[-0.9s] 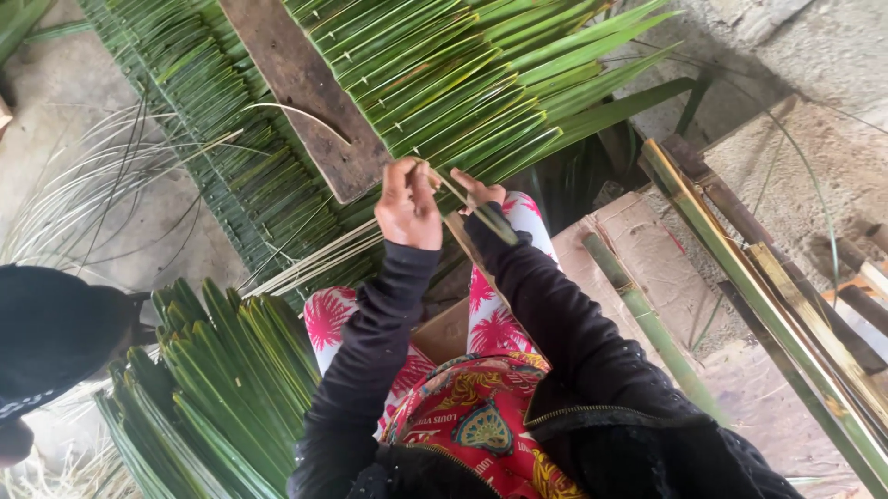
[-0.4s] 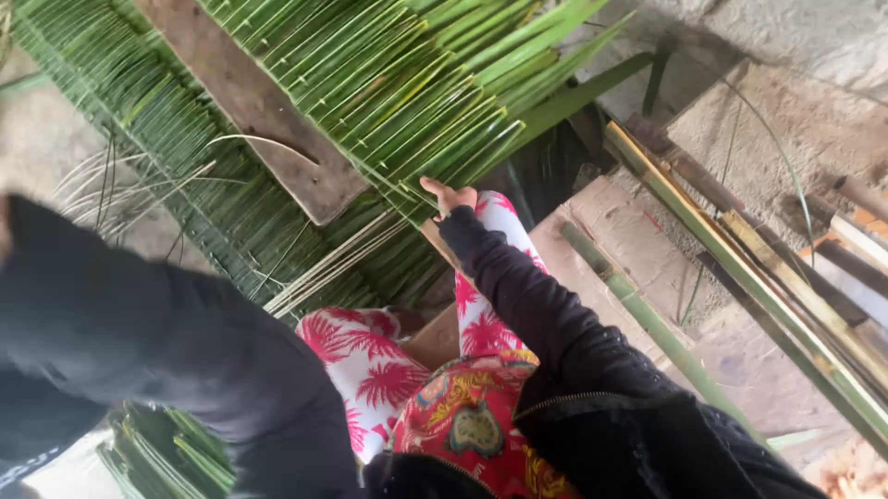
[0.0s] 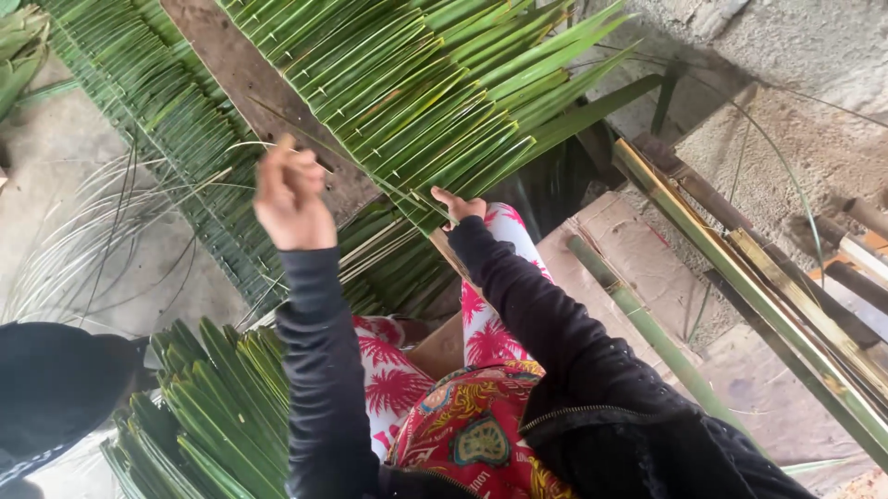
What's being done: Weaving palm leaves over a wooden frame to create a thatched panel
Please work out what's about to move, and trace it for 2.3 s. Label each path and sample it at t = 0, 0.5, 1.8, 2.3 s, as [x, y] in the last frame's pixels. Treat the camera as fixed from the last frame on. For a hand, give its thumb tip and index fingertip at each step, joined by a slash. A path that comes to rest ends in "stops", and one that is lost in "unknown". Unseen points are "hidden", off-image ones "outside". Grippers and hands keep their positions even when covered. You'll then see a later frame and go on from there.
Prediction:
thin green stitching strip: [347, 161] [390, 173] [371, 188] [361, 185]
left hand: [285, 162]/[282, 131] [325, 127]/[350, 122] [368, 137]/[364, 136] [376, 157]/[371, 157]
right hand: [430, 187]/[451, 204] [432, 190]/[451, 206] [410, 185]/[425, 203] [410, 182]/[425, 201]

